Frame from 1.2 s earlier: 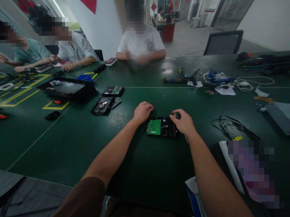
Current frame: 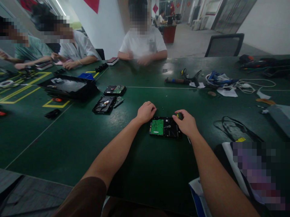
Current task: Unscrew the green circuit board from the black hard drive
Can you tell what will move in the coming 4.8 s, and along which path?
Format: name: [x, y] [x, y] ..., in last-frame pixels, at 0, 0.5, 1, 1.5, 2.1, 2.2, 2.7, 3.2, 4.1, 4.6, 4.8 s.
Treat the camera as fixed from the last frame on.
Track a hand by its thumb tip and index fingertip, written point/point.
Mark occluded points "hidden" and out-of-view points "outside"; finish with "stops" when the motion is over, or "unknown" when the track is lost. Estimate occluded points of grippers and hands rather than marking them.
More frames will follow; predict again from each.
yellow and black screwdriver: [180, 117] [188, 114] [177, 125] [177, 125] [179, 123] [179, 123] [178, 119] [165, 123] [163, 125] [170, 123] [170, 122]
left hand: [156, 109]/[155, 110] [154, 106]/[154, 107] [169, 111]/[168, 113] [169, 114]/[170, 115] [153, 128]/[155, 117] [154, 133]/[154, 117] [156, 139]/[158, 120] [160, 145]/[159, 124] [159, 143]/[159, 124] [159, 142]/[159, 124] [159, 136]/[159, 124]
right hand: [174, 115]/[175, 113] [183, 108]/[182, 105] [169, 114]/[170, 112] [169, 114]/[171, 114] [170, 114]/[170, 113] [170, 115]/[171, 113] [169, 117]/[169, 116] [162, 123]/[161, 123] [159, 124]/[160, 125] [165, 120]/[166, 121] [165, 120]/[166, 121]

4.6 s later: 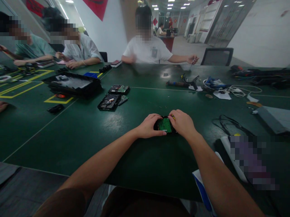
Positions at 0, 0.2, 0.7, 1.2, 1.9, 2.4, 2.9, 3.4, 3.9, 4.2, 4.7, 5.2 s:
yellow and black screwdriver: [174, 118] [174, 118] hidden hidden hidden hidden hidden [179, 110] [195, 103] [192, 104] [190, 102] [180, 105]
right hand: [170, 115]/[170, 117] [170, 115]/[170, 116] [164, 120]/[164, 120] [165, 118]/[165, 119] [165, 119]/[163, 120] [164, 119]/[163, 120] [165, 119]/[163, 120] [177, 110]/[175, 101] [189, 103]/[194, 95] [187, 104]/[190, 96] [187, 106]/[195, 91] [175, 108]/[184, 95]

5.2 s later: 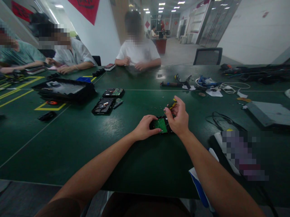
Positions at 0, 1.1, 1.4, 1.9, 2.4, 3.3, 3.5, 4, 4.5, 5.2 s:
yellow and black screwdriver: [172, 105] [175, 104] [176, 105] [175, 105] [175, 104] [179, 104] [174, 105] stops
right hand: [168, 109]/[175, 95] [169, 109]/[179, 95] [169, 109]/[178, 96] [169, 109]/[178, 96] [169, 109]/[178, 96] [172, 107]/[183, 94] [168, 109]/[177, 96] [166, 109]/[175, 96] stops

